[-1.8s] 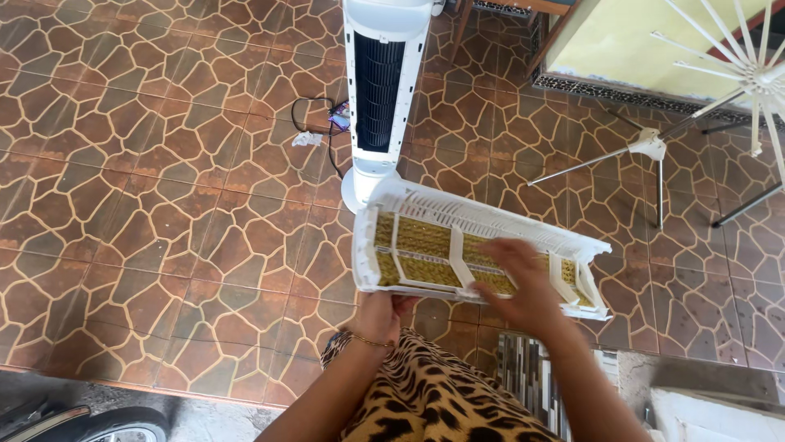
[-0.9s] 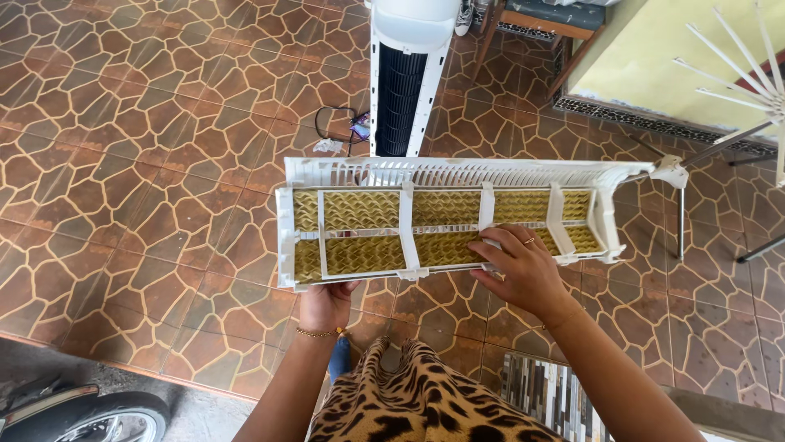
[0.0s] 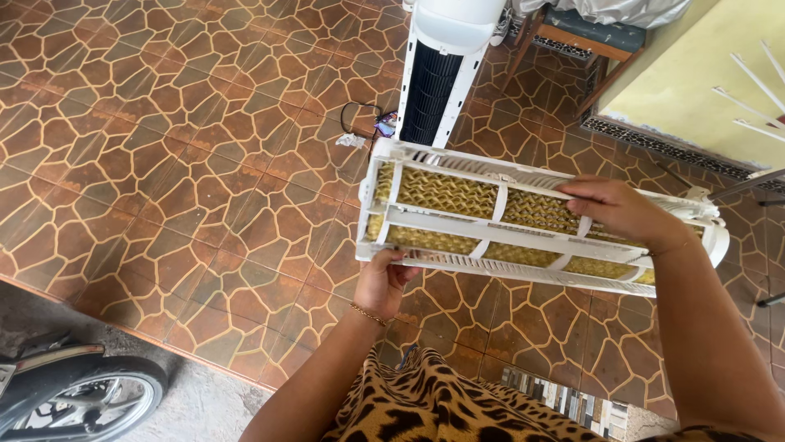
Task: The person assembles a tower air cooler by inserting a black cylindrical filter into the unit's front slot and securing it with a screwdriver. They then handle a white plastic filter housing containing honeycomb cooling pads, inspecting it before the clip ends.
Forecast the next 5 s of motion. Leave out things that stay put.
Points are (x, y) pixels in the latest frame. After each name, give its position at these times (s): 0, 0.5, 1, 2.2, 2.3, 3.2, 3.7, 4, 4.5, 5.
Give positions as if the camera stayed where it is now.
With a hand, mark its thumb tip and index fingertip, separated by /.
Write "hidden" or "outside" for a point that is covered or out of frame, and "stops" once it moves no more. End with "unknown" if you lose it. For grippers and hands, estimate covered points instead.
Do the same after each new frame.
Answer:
white curved plastic grille cover: (534, 223) (489, 230) (496, 250) (490, 274) (484, 270) (482, 232) (469, 237) (497, 237) (470, 247) (476, 253)
yellow honeycomb cooling pad in white frame: (521, 231) (495, 229) (507, 245) (504, 254) (498, 261) (498, 227) (494, 233) (511, 230) (492, 243) (506, 255)
left hand: (398, 251)/(400, 239) (434, 262)/(430, 249) (468, 277)/(452, 252) (419, 238)/(449, 227) (421, 230)/(457, 231) (420, 258)/(445, 233) (430, 266)/(452, 249) (415, 266)/(445, 234) (452, 270)/(461, 270) (461, 278)/(466, 262)
right hand: (567, 205)/(555, 189) (520, 227)/(529, 189) (518, 204)/(512, 183) (478, 185)/(461, 192) (478, 192)/(463, 191) (483, 264)/(473, 195) (477, 284)/(473, 199) (463, 291)/(460, 203) (495, 281)/(491, 201) (504, 291)/(506, 204)

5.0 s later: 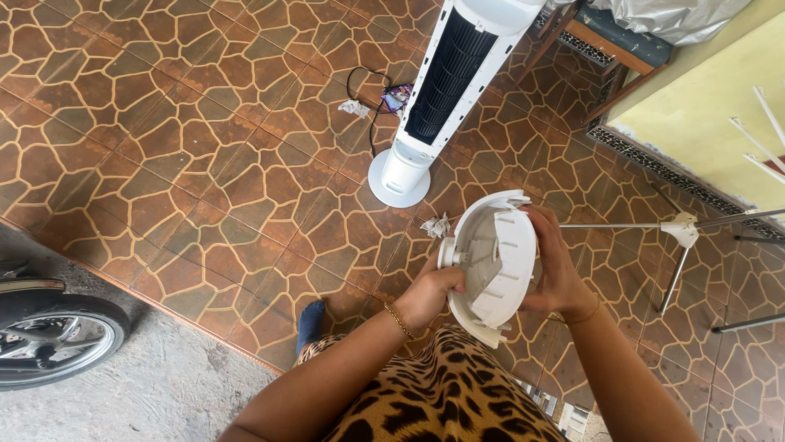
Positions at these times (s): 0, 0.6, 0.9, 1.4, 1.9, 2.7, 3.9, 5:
white curved plastic grille cover: (478, 255) (474, 257) (474, 261) (469, 241) (458, 232) (469, 204) (483, 232) (490, 239)
yellow honeycomb cooling pad in white frame: (513, 264) (507, 260) (514, 268) (526, 256) (682, 244) (489, 246) (499, 245) (520, 233)
left hand: (459, 279)/(465, 262) (451, 272)/(450, 276) (440, 275)/(439, 280) (430, 268)/(447, 267) (399, 247)/(425, 233) (424, 265)/(444, 240) (418, 263)/(447, 243) (403, 253)/(434, 230)
right hand: (505, 301)/(521, 210) (514, 293)/(519, 207) (518, 301)/(527, 213) (512, 280)/(569, 208) (619, 243)/(734, 199) (485, 291)/(499, 254) (463, 300)/(467, 241) (458, 297)/(455, 238)

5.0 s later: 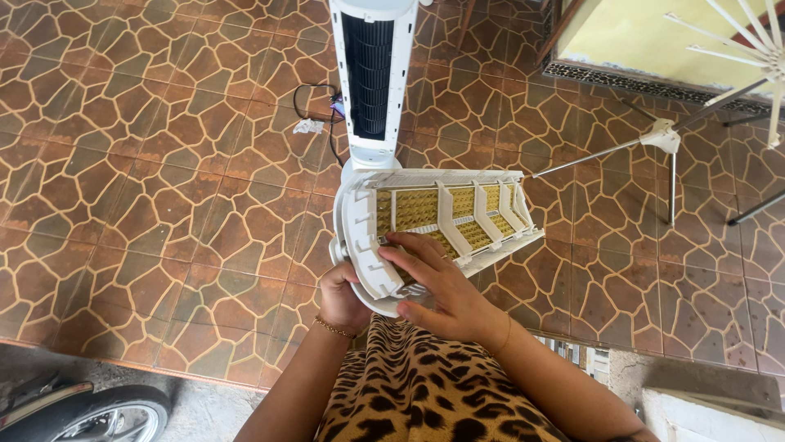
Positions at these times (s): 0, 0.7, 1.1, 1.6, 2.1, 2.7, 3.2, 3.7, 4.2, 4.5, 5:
white curved plastic grille cover: (435, 231) (410, 225) (414, 211) (433, 156) (446, 169) (439, 196) (504, 230) (509, 279) (414, 268) (400, 253) (372, 253)
yellow honeycomb cooling pad in white frame: (442, 227) (427, 228) (448, 205) (474, 152) (476, 164) (462, 197) (508, 232) (509, 275) (412, 262) (394, 248) (363, 250)
left hand: (355, 272)/(380, 239) (419, 265)/(419, 218) (546, 265)/(473, 176) (627, 215)/(623, 178) (616, 253)/(592, 175) (422, 240)/(424, 188) (385, 292)/(415, 238) (382, 310)/(423, 259) (229, 294)/(259, 259) (210, 275)/(242, 242) (190, 277)/(224, 241)
right hand: (398, 308)/(382, 250) (468, 286)/(443, 240) (554, 240)/(523, 193) (594, 174)/(628, 154) (581, 189)/(593, 150) (454, 267)/(451, 215) (428, 308)/(417, 263) (448, 215)/(438, 206) (686, 179)/(675, 163) (598, 227)/(580, 213) (534, 229)/(561, 211)

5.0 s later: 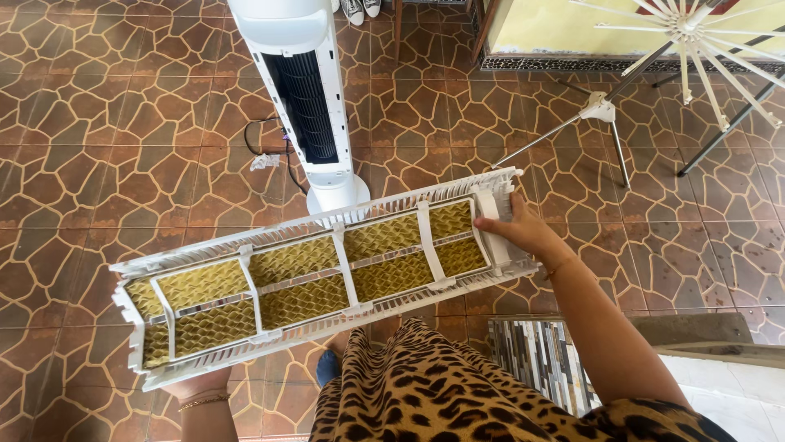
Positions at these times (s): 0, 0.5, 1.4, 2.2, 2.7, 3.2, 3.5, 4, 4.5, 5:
white curved plastic grille cover: (329, 277) (336, 276) (310, 260) (319, 264) (312, 276) (312, 272) (315, 275) (326, 274) (364, 250) (343, 229)
yellow honeycomb cooling pad in white frame: (319, 276) (328, 273) (304, 257) (315, 260) (308, 270) (309, 268) (314, 269) (322, 268) (360, 251) (346, 228)
left hand: (143, 345)/(175, 299) (132, 377)/(159, 306) (195, 316)/(186, 284) (218, 319)/(207, 295) (217, 324)/(213, 327) (224, 316)/(208, 304) (226, 321)/(204, 311) (221, 317)/(216, 305) (282, 305)/(265, 278) (310, 285)/(306, 291)
right hand: (480, 219)/(504, 195) (482, 215)/(500, 203) (469, 230)/(499, 210) (478, 224)/(498, 214) (477, 234)/(498, 218) (471, 240)/(492, 215) (478, 241)/(488, 219) (485, 244)/(488, 225) (497, 252)/(491, 240) (500, 210)/(513, 179)

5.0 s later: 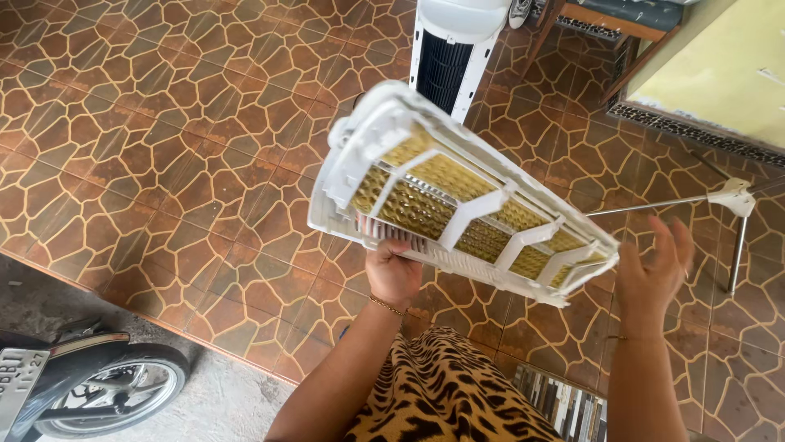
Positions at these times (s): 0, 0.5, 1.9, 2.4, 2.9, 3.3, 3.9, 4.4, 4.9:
white curved plastic grille cover: (454, 206) (484, 236) (515, 238) (487, 238) (497, 227) (508, 228) (525, 232) (521, 233) (512, 223)
yellow honeycomb cooling pad in white frame: (456, 206) (488, 252) (508, 250) (483, 250) (493, 242) (502, 242) (522, 251) (512, 244) (502, 244)
left hand: (404, 244)/(399, 246) (432, 279)/(439, 264) (467, 238)/(446, 186) (468, 231)/(445, 186) (480, 217)/(453, 183) (489, 232)/(467, 186) (481, 245)/(475, 208) (475, 217)/(475, 183) (464, 175)/(483, 156)
right hand: (619, 247)/(647, 222) (543, 233)/(532, 197) (602, 220)/(572, 189) (542, 233)/(537, 200) (545, 226)/(558, 191) (568, 246)/(561, 203) (579, 272)/(576, 218) (576, 225)/(578, 184) (514, 185)/(522, 169)

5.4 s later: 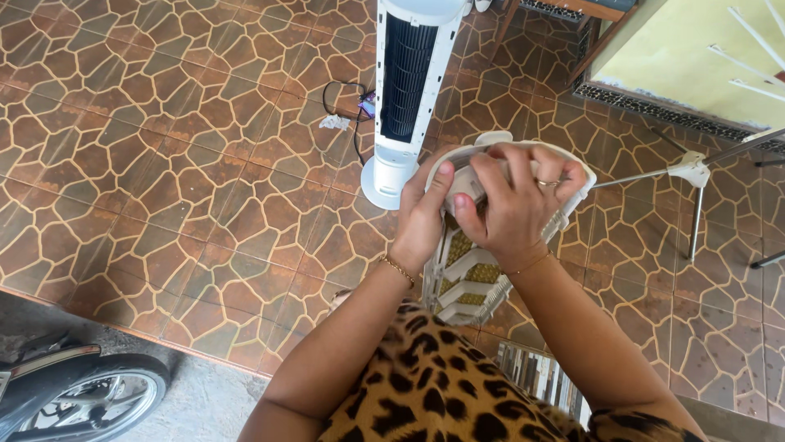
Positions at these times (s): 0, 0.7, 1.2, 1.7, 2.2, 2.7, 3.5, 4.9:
white curved plastic grille cover: (493, 223) (496, 176) (470, 200) (460, 205) (430, 216) (405, 219) (409, 212) (412, 210)
yellow honeycomb cooling pad in white frame: (481, 246) (489, 193) (468, 212) (455, 218) (430, 227) (412, 225) (415, 217) (415, 215)
left hand: (446, 167)/(462, 154) (445, 172)/(450, 144) (425, 179)/(429, 153) (423, 181)/(426, 165) (406, 212)/(409, 198) (403, 222)/(399, 216) (409, 214)/(408, 213) (408, 211)/(407, 206)
right hand: (455, 189)/(476, 163) (537, 152)/(537, 140) (507, 167)/(506, 155) (479, 172)/(473, 173) (443, 212)/(439, 211) (420, 217)/(419, 212) (421, 209)/(417, 206) (422, 210)/(420, 206)

